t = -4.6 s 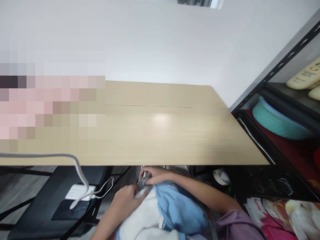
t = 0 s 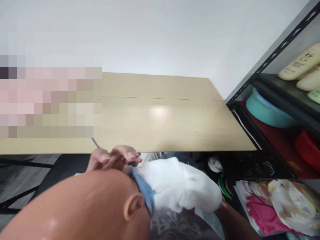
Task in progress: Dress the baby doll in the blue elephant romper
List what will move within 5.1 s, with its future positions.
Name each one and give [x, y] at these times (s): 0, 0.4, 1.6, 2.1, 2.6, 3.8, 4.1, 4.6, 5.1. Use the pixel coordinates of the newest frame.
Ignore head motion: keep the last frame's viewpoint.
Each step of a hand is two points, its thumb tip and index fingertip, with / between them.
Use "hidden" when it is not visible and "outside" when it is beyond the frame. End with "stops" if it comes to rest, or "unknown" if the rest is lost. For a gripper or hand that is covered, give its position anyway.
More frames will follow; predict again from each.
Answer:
baby doll in white outfit: hidden hidden [160, 122] [162, 119] [160, 112] [160, 109] stops

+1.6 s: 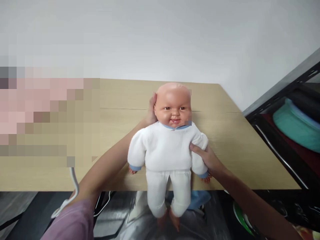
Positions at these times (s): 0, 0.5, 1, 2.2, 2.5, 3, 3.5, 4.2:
baby doll in white outfit: [169, 153] [169, 139] [166, 129] [166, 124] stops
right hand: [187, 142]/[185, 137] [183, 130]/[183, 129] [183, 133]/[188, 127] [186, 135]/[191, 127] stops

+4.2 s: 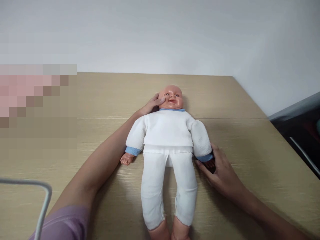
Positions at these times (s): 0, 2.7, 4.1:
baby doll in white outfit: [169, 141] [176, 184] [176, 184]
left hand: [164, 98]/[166, 95] outside unknown
right hand: [197, 160]/[202, 144] outside unknown

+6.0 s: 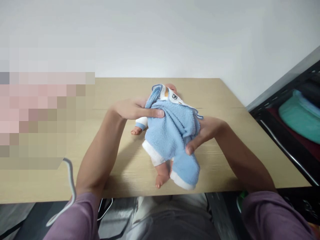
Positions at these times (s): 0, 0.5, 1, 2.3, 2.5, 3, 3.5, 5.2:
blue elephant romper: [173, 132] [172, 125] [181, 126] [168, 166] [166, 161] [166, 155] [172, 162] [177, 150]
left hand: [161, 122]/[164, 117] [157, 122]/[154, 117] [176, 136]/[174, 119] [154, 167]/[150, 157] [151, 162]/[150, 159] [151, 157]/[153, 148] [166, 152]/[165, 138] [167, 157]/[182, 148]
right hand: [187, 156]/[173, 140] [180, 133]/[163, 120] [179, 135]/[177, 119] [168, 170]/[165, 157] [167, 164]/[167, 155] [176, 153]/[173, 139] [179, 164]/[177, 154] [195, 173]/[181, 159]

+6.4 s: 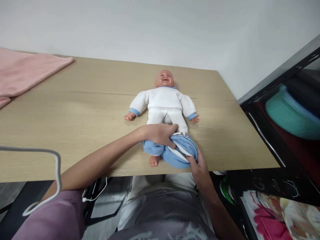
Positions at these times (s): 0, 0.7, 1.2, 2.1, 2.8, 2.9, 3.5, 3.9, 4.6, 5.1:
blue elephant romper: [174, 149] [174, 146] [171, 141] [168, 132] [169, 130] [168, 127] [170, 130] [168, 130] [167, 124] [167, 125]
left hand: [175, 147]/[176, 136] [172, 147]/[178, 135] [172, 143]/[173, 133] [157, 125]/[156, 122] [157, 119]/[157, 116] [157, 113]/[157, 113] [153, 110]/[151, 116] [157, 111]/[154, 111] [150, 105]/[149, 108] unknown
right hand: [186, 153]/[189, 141] [186, 150]/[190, 139] [188, 149]/[185, 139] [182, 119]/[183, 118] [175, 116]/[177, 114] [173, 110]/[176, 108] [182, 114]/[180, 115] [183, 112]/[186, 115] [183, 109]/[184, 109] [182, 111]/[183, 113]

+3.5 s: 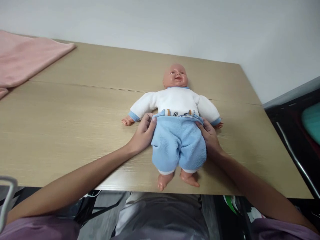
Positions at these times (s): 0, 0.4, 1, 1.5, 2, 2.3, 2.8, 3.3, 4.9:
blue elephant romper: [178, 140] [177, 141] [175, 130] [175, 130] [177, 131] [177, 133] [172, 131] stops
left hand: [160, 116]/[158, 121] [165, 118]/[161, 116] [156, 107]/[155, 110] unknown
right hand: [195, 121]/[192, 121] [197, 120]/[200, 123] [196, 114]/[196, 113] [195, 116]/[194, 117] [198, 113]/[198, 117] [200, 115]/[201, 119] [193, 116]/[193, 115] [194, 109]/[195, 111] unknown

